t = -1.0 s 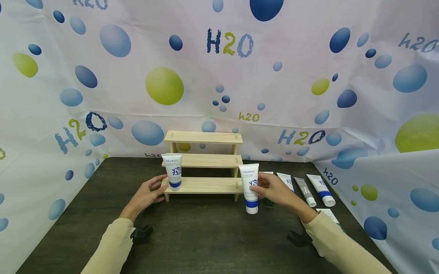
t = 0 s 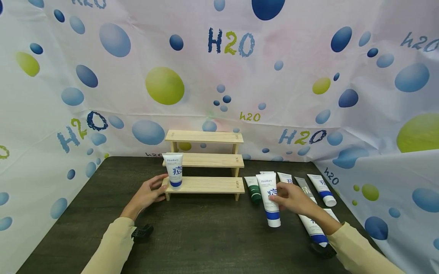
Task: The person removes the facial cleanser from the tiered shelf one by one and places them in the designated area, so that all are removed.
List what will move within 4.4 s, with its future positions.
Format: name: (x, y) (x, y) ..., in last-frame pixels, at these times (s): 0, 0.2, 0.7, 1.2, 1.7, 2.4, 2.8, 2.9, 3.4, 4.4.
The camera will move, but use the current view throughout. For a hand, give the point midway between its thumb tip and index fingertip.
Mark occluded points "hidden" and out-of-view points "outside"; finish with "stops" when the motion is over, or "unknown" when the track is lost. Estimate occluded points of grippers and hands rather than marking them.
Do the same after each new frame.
white and blue cleanser tube: (270, 199) (273, 203) (280, 212) (284, 225) (285, 227) (287, 222) stops
right hand: (271, 199) (274, 201) (281, 207) (286, 218) (286, 221) (281, 199) (252, 183) (246, 181) (217, 177) (180, 168)

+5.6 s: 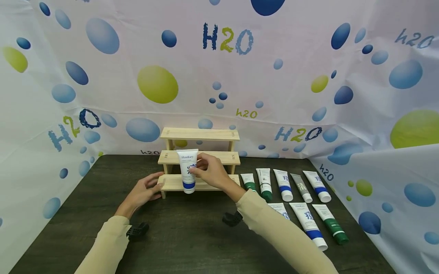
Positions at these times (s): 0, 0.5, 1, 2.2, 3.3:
white and blue cleanser tube: (188, 170) (207, 176) (227, 185) (258, 217) hidden
right hand: (189, 167) (208, 173) (229, 179) (259, 205) unknown

